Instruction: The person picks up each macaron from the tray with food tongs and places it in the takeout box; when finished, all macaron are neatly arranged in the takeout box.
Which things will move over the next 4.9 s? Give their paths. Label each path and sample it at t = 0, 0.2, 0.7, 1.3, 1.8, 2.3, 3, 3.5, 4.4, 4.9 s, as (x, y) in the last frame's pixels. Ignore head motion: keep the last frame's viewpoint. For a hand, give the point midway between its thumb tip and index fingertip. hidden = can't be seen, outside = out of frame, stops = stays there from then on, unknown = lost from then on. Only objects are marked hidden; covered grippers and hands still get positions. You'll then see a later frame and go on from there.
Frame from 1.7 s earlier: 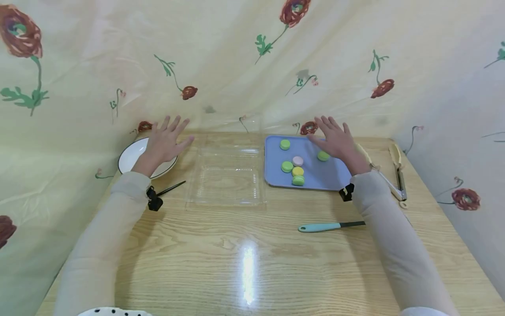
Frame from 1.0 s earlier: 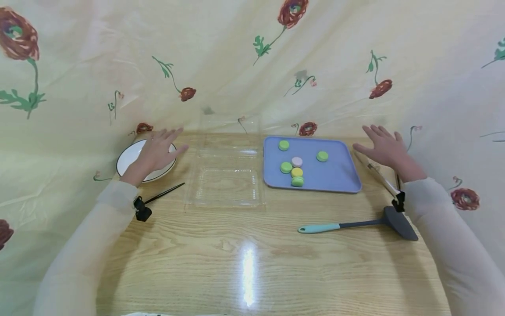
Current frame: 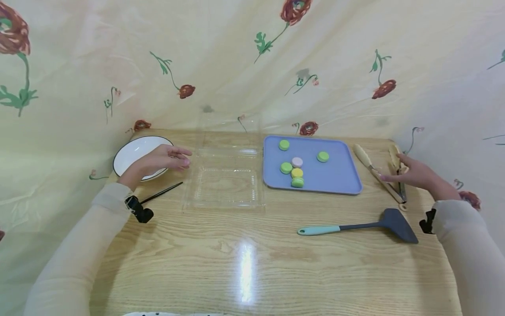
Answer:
cream-tipped food tongs: (387, 178) (387, 178) (388, 178) (387, 177) (390, 168) (393, 156) (397, 134) (380, 127) (353, 144) (355, 154)

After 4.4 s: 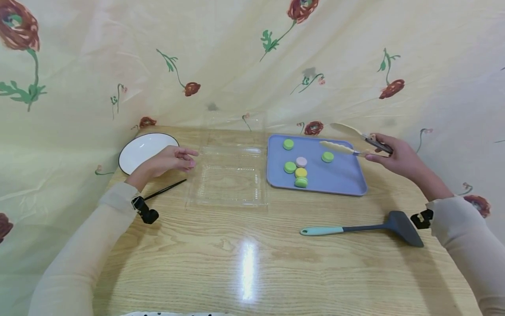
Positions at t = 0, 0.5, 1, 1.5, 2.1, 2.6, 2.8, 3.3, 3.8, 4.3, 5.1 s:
cream-tipped food tongs: (360, 145) (361, 155) (361, 158) (361, 161) (360, 161) (360, 161) (360, 161) (355, 157) (343, 155) (324, 154) (289, 159)
green macaron: (327, 157) (327, 157) (327, 157) (328, 157) (328, 157) (328, 157) (329, 156) (323, 153) (309, 150) (290, 151) (256, 158)
right hand: (377, 146) (378, 153) (379, 157) (378, 160) (376, 159) (376, 159) (376, 159) (372, 155) (360, 154) (343, 153) (307, 157)

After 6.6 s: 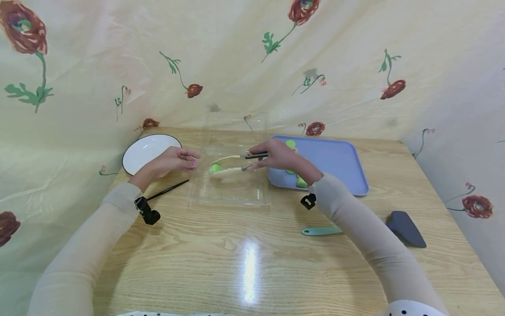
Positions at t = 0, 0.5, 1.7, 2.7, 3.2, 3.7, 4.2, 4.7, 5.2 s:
cream-tipped food tongs: (243, 162) (240, 165) (239, 166) (266, 156) (298, 154) (328, 161) (335, 171) (338, 176) (339, 176)
right hand: (258, 160) (255, 162) (254, 163) (282, 155) (316, 153) (346, 158) (354, 169) (356, 174) (356, 174)

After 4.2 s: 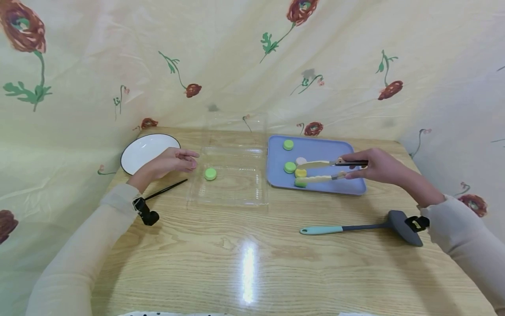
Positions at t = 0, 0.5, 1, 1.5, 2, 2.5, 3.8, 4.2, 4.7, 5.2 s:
cream-tipped food tongs: (333, 170) (335, 176) (336, 176) (335, 175) (333, 172) (327, 168) (294, 155) (281, 155) (265, 158) (255, 162)
green macaron: (301, 183) (301, 183) (301, 182) (300, 181) (297, 178) (292, 172) (258, 157) (246, 159) (231, 164) (224, 170)
right hand: (352, 169) (353, 174) (354, 174) (353, 173) (350, 171) (346, 166) (314, 152) (301, 152) (283, 155) (272, 161)

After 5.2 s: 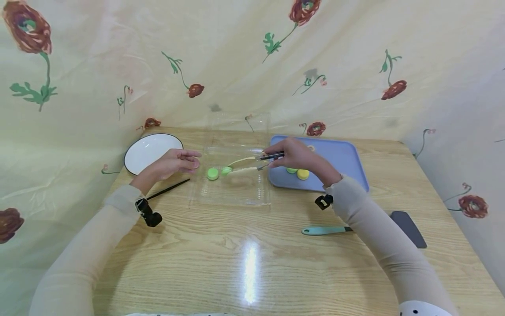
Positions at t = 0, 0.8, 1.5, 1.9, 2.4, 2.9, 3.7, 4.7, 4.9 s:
cream-tipped food tongs: (257, 162) (255, 166) (256, 162) (256, 161) (264, 161) (284, 160) (330, 167) (339, 171) (338, 171)
right hand: (275, 161) (271, 164) (271, 159) (272, 159) (280, 159) (301, 158) (348, 166) (357, 170) (356, 170)

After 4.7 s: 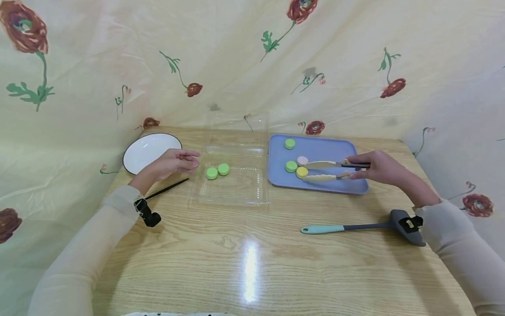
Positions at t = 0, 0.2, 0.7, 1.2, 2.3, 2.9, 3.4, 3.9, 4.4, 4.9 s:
cream-tipped food tongs: (338, 170) (337, 170) (337, 170) (337, 170) (338, 167) (332, 155) (321, 147) (302, 145) (283, 149) (261, 158)
yellow macaron: (302, 172) (302, 172) (302, 172) (302, 171) (301, 169) (294, 154) (283, 145) (263, 144) (244, 153) (225, 167)
right hand: (356, 169) (355, 168) (355, 168) (354, 169) (357, 166) (352, 155) (342, 146) (323, 144) (302, 148) (279, 156)

